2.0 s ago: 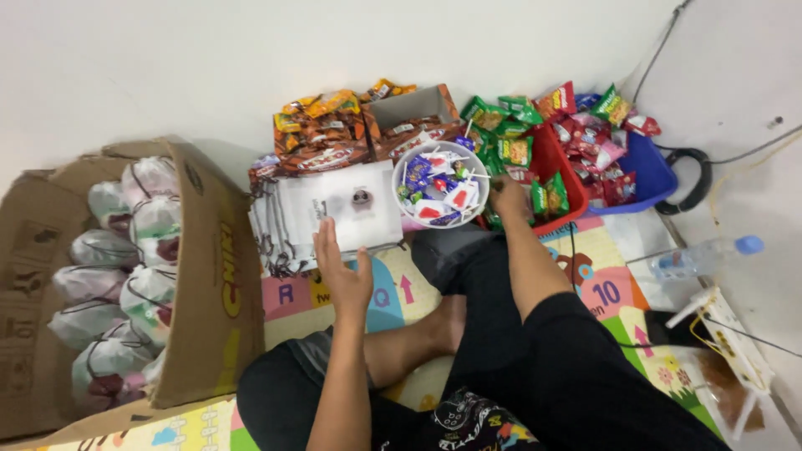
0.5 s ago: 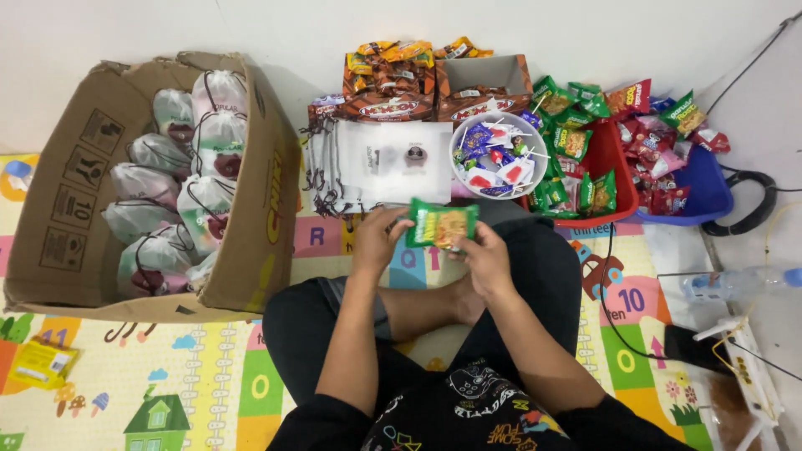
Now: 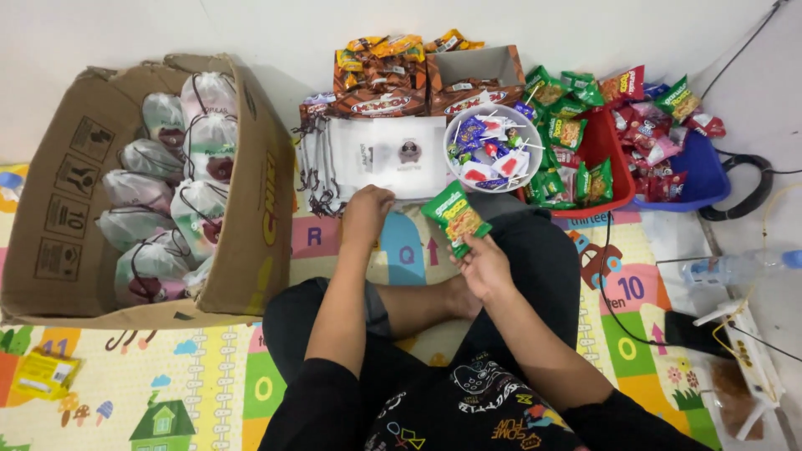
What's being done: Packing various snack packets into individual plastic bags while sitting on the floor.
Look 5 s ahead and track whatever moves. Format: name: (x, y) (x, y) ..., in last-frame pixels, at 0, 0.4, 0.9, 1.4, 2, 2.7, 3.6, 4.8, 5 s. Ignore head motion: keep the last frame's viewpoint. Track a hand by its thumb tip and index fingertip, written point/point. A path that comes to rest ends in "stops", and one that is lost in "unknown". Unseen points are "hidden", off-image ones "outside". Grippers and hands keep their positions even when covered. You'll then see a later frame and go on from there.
green snack packet: (456, 218) (432, 226) (432, 209) (415, 171) (397, 147) stops
left hand: (390, 203)/(393, 199) (396, 200)/(396, 195) (397, 201)/(400, 199) (396, 205)/(404, 198) (390, 200)/(397, 193) (417, 194)/(395, 160) (448, 179)/(433, 145) (443, 194)/(449, 183) (465, 230)/(468, 217)
right hand: (464, 234)/(470, 227) (439, 239)/(445, 233) (436, 213)/(449, 213) (419, 206)/(415, 199) (402, 186)/(396, 185) (664, 175)/(667, 169) (638, 177)/(648, 175) (501, 194)/(505, 173) (484, 197)/(498, 173)

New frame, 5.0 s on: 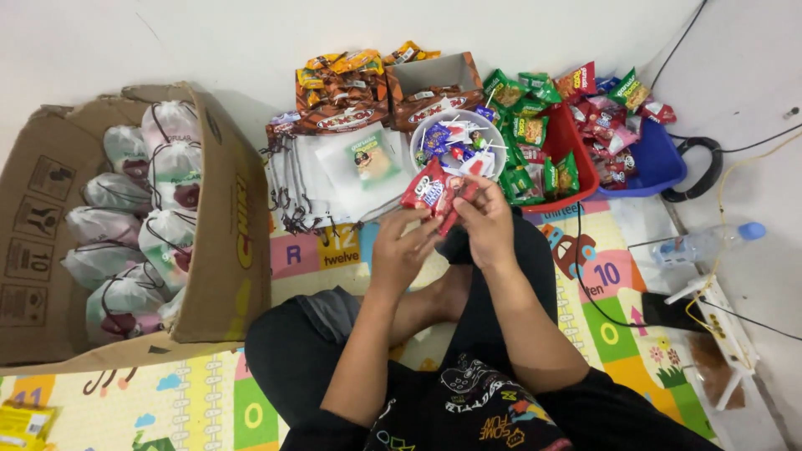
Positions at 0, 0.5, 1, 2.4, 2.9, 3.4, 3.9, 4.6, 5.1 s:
red snack packet: (436, 194) (437, 209) (448, 219) (413, 225) (401, 213) (363, 168) (341, 154) (350, 153) (350, 153)
translucent drawstring bag with cartoon print: (363, 169) (363, 169) (363, 169) (369, 167) (366, 167) (364, 165) (351, 158) (361, 160) (361, 160)
left hand: (440, 234)/(441, 220) (429, 211)/(419, 201) (421, 212)/(422, 206) (377, 203)/(378, 199) (377, 194)/(383, 187) (380, 192)/(385, 187) (367, 186)/(368, 177) (365, 179)/(341, 156) (371, 184)/(339, 156)
right hand: (457, 200)/(467, 176) (456, 213)/(462, 203) (478, 217)/(479, 213) (422, 222)/(424, 212) (411, 218)/(406, 204) (368, 194)/(358, 182) (362, 210)/(350, 204) (608, 140)/(649, 121) (598, 147)/(615, 129)

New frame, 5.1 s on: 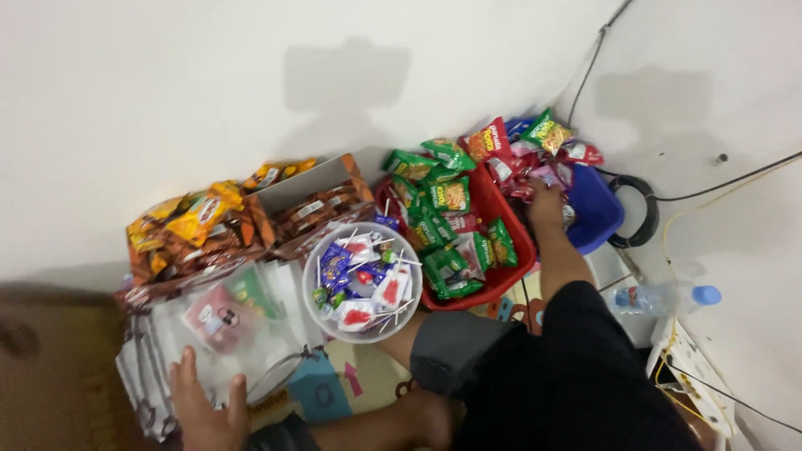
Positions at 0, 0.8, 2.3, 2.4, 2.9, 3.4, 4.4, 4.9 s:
red snack packet: (217, 318) (217, 318) (217, 318) (217, 318) (217, 318) (217, 318) (219, 335) (199, 350)
brown wrapped snack bar: hidden hidden (289, 398) (298, 399) (298, 381) (293, 398) (272, 324) hidden
left hand: (241, 378)/(188, 356) (217, 398)/(164, 378) (256, 406)/(260, 405) (263, 411)/(266, 409) (260, 392)/(245, 371) (264, 401)/(262, 388) (250, 407)/(250, 402) (265, 381)/(267, 369)
right hand: (518, 199)/(530, 176) (422, 206)/(446, 152) (320, 386)/(317, 351) (323, 389)/(320, 361) (325, 372)/(332, 347) (316, 391)/(318, 379) (298, 339)/(297, 325) (263, 362)/(250, 340)

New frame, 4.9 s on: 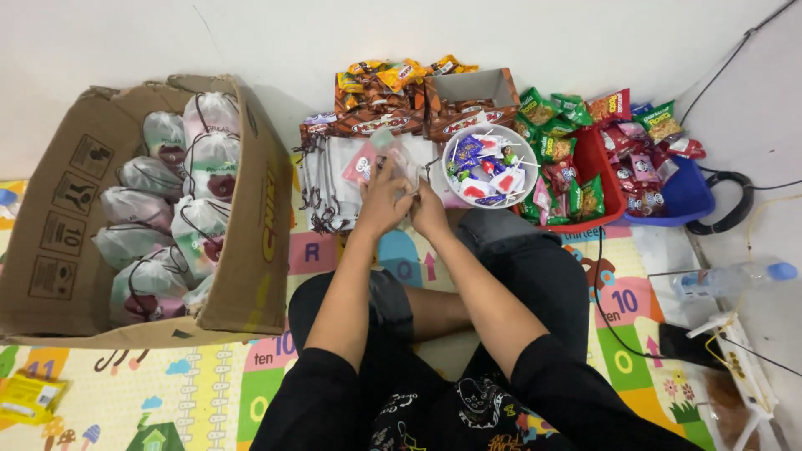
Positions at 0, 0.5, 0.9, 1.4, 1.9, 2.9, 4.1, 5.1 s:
translucent drawstring bag with cartoon print: (386, 163) (387, 163) (386, 165) (390, 164) (376, 144) (400, 175) (404, 165) (407, 155)
left hand: (410, 198)/(410, 194) (409, 196)/(406, 197) (409, 197)/(406, 196) (410, 174)/(397, 156) (339, 153)/(362, 151) (380, 208)/(363, 168) (400, 216)/(398, 170) (413, 166)/(412, 158)
right hand: (405, 192)/(401, 172) (399, 196)/(408, 185) (399, 200)/(402, 190) (425, 207)/(445, 182) (375, 148)/(365, 142) (474, 250)/(470, 228) (448, 222)/(438, 213) (493, 142)/(498, 143)

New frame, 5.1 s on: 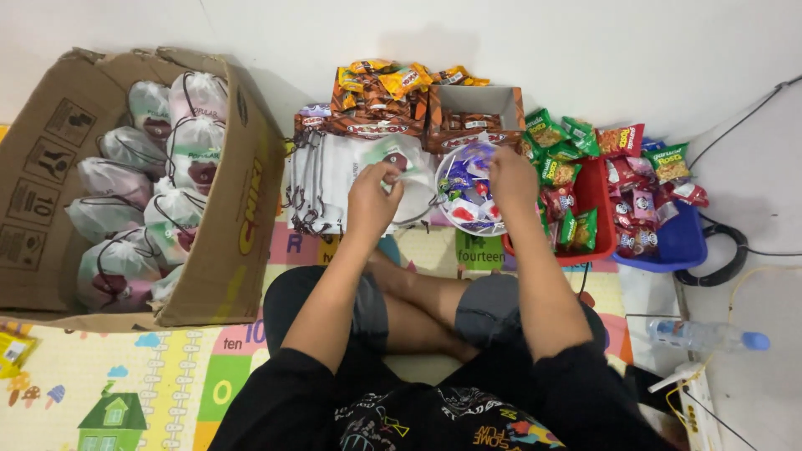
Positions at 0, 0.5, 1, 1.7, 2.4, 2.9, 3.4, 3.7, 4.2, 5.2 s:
green snack packet: (386, 158) (386, 163) (372, 173) (372, 171) (370, 167) (372, 163) (375, 162) (381, 169) (382, 164) hidden
purple wrapped lollipop: (481, 154) (431, 205) hidden hidden hidden hidden hidden hidden hidden hidden
translucent drawstring bag with cartoon print: (396, 172) (401, 172) (392, 178) (388, 178) (383, 175) (389, 181) (388, 183) (392, 189) (382, 175) (407, 195)
left hand: (401, 185)/(400, 178) (415, 199)/(412, 194) (420, 220)/(414, 218) (406, 226)/(401, 223) (411, 203)/(411, 193) (392, 181)/(394, 167) (389, 184)/(392, 166) (368, 193)/(390, 167) (368, 200)/(376, 160) (375, 159)/(380, 150)
right hand: (489, 167)/(494, 168) (436, 224)/(435, 211) (422, 206)/(417, 203) (415, 202)/(414, 205) (397, 234)/(396, 210) (402, 232)/(400, 215) (407, 232)/(408, 215) (425, 227)/(434, 208) (405, 158)/(405, 130) (439, 171)/(436, 157)

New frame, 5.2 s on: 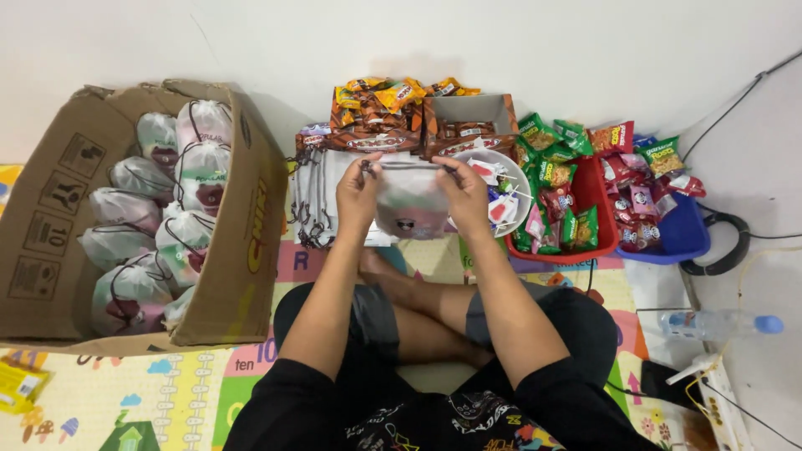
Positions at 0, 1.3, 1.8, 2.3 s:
translucent drawstring bag with cartoon print: (410, 198) (391, 194) (377, 194) (179, 185)
left hand: (377, 165)/(381, 157) (366, 219)/(381, 197) (362, 211)/(375, 177) (134, 180)/(135, 167)
right hand: (439, 172)/(436, 159) (419, 220)/(409, 198) (402, 194)/(388, 180) (407, 205)/(404, 187)

